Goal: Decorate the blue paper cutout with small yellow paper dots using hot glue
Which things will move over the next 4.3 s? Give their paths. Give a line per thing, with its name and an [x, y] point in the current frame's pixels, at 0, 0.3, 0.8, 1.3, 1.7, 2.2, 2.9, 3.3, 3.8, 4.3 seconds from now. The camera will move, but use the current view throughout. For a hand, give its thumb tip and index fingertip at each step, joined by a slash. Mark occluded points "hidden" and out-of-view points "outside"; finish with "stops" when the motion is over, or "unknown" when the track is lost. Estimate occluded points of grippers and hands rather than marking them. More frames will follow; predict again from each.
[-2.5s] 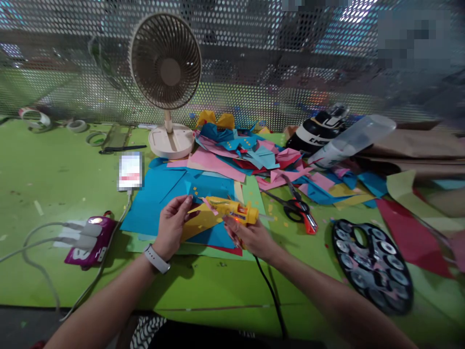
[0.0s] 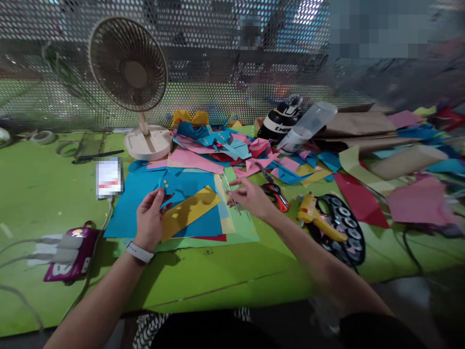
metal tweezers: [231, 193] [258, 194] [246, 208] [228, 214] [224, 215] [223, 216] [221, 218] [222, 224] [221, 234] [220, 239]
blue paper cutout with yellow dots: [170, 187] [172, 186] [184, 191] [188, 193] stops
left hand: [165, 192]/[163, 192] [166, 191]/[164, 192] [174, 197]/[173, 197] [178, 199]/[176, 200] stops
right hand: [226, 194]/[227, 188] [263, 195]/[243, 191] [230, 209]/[229, 210] [212, 211]/[211, 215] [209, 212]/[209, 216] [209, 212]/[208, 216] [207, 215]/[207, 218] [206, 225]/[204, 224] [206, 236]/[201, 233] [207, 241]/[199, 236]

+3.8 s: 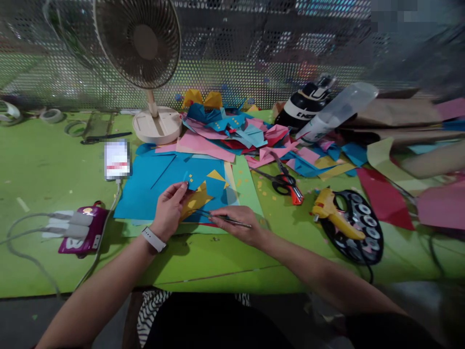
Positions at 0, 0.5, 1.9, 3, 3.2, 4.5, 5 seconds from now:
metal tweezers: [229, 221] [228, 226] [226, 224] [235, 222] [241, 216] stops
blue paper cutout with yellow dots: [197, 179] [197, 179] [197, 180] [199, 181] [203, 184] [208, 189] [209, 189]
left hand: [188, 184]/[186, 186] [188, 185]/[186, 186] [189, 185]/[187, 186] [190, 186]/[188, 187] [194, 188]/[191, 190] [198, 192]/[196, 192] [200, 192]/[197, 192]
right hand: [212, 222]/[208, 219] [213, 227]/[205, 222] [214, 226]/[207, 219] [222, 222]/[216, 215] [229, 214]/[223, 206] stops

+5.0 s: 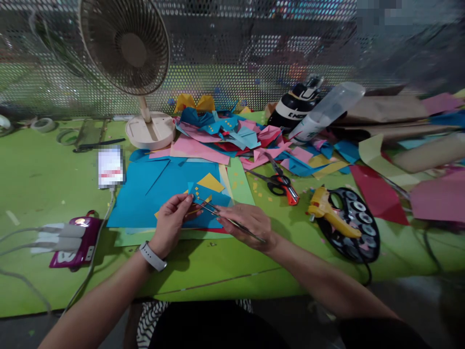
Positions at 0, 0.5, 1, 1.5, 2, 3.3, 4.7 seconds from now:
metal tweezers: [234, 222] [242, 215] [242, 206] [243, 205] [246, 196] [237, 204] [245, 199]
blue paper cutout with yellow dots: [203, 195] [203, 196] [203, 198] [204, 199] [204, 199] [208, 203] [213, 202]
small yellow paper dot: [198, 201] [197, 201] [198, 201] [199, 202] [200, 202] [205, 204] [209, 205]
left hand: [194, 198]/[192, 198] [192, 199]/[189, 198] [198, 203]/[191, 198] [199, 204]/[192, 199] [200, 205]/[194, 201] [205, 210]/[199, 198] [177, 187]/[184, 202]
right hand: [222, 221]/[217, 214] [227, 214]/[223, 209] [232, 201]/[231, 199] [235, 199]/[234, 198] [236, 197]/[228, 192] [220, 207]/[215, 198] [224, 200]/[221, 191]

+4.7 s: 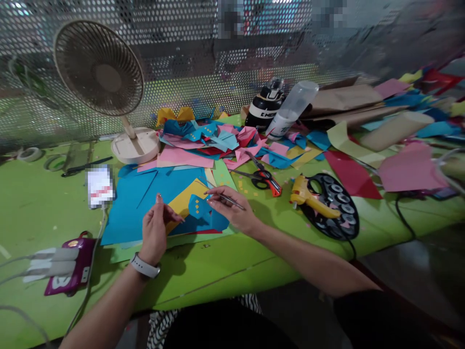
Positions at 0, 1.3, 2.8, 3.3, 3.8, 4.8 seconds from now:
yellow hot glue gun: [309, 197] [309, 197] [309, 197] [304, 193] [311, 184] [218, 213]
metal tweezers: [228, 200] [222, 208] [226, 217] stops
blue paper cutout with yellow dots: [200, 207] [190, 208] [170, 206] [172, 209] [168, 209] [167, 207]
small yellow paper dot: [197, 210] [186, 211] [166, 209] [169, 213] [166, 213] [164, 211]
left hand: [165, 198]/[174, 210] [204, 222]/[201, 211] [189, 207]/[187, 207] [191, 211]/[189, 210] stops
right hand: [210, 203]/[207, 195] [208, 210]/[202, 203] [262, 200]/[247, 193] [306, 202]/[309, 194] [294, 193]/[288, 194] [211, 229]/[219, 224]

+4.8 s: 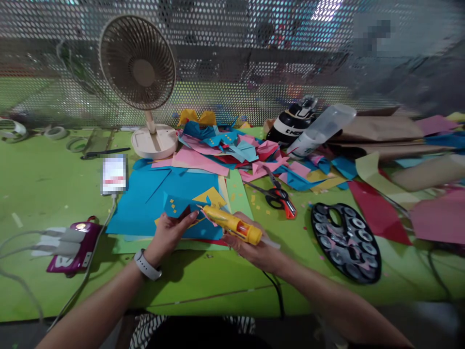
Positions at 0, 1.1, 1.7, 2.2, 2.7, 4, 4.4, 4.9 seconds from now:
yellow hot glue gun: [231, 224] [229, 224] [229, 225] [236, 232] [340, 229] [346, 237] stops
metal tweezers: [237, 229] [237, 229] [237, 229] [237, 229] [237, 229] [279, 211] [296, 202] [284, 209]
blue paper cutout with yellow dots: [178, 207] [178, 208] [179, 207] [175, 204] [175, 199] [182, 200] [181, 201] [185, 199]
small yellow paper dot: [174, 210] [175, 211] [176, 211] [172, 208] [172, 201] [178, 203] stops
left hand: [199, 215]/[197, 214] [200, 217]/[195, 219] [199, 216]/[195, 217] [194, 212]/[192, 210] [198, 206]/[189, 203] [203, 208]/[194, 207] [201, 209]/[194, 205] [204, 209]/[196, 209]
right hand: [221, 239]/[229, 235] [220, 238]/[230, 236] [220, 239]/[230, 237] [239, 245]/[244, 236] [343, 243]/[347, 233] [266, 205]/[266, 214] [272, 196]/[264, 201] [266, 200]/[260, 203]

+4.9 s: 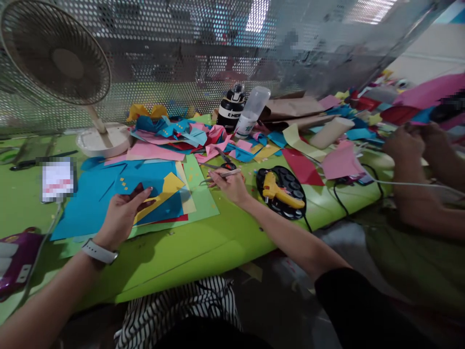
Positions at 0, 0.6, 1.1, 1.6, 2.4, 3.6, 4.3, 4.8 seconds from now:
blue paper cutout with yellow dots: [131, 185] [157, 180] [156, 184] stops
small yellow paper dot: [126, 188] [152, 182] [152, 186] [154, 186] stops
left hand: [152, 191]/[147, 194] [175, 184]/[171, 186] [176, 188]/[170, 190] [177, 189]/[172, 196] [178, 189]/[173, 191] [179, 190]/[173, 196] stops
right hand: [210, 173]/[210, 179] [210, 176]/[209, 182] [212, 175]/[211, 181] [210, 179]/[210, 184] [210, 184]/[208, 187] [209, 180]/[209, 184] stops

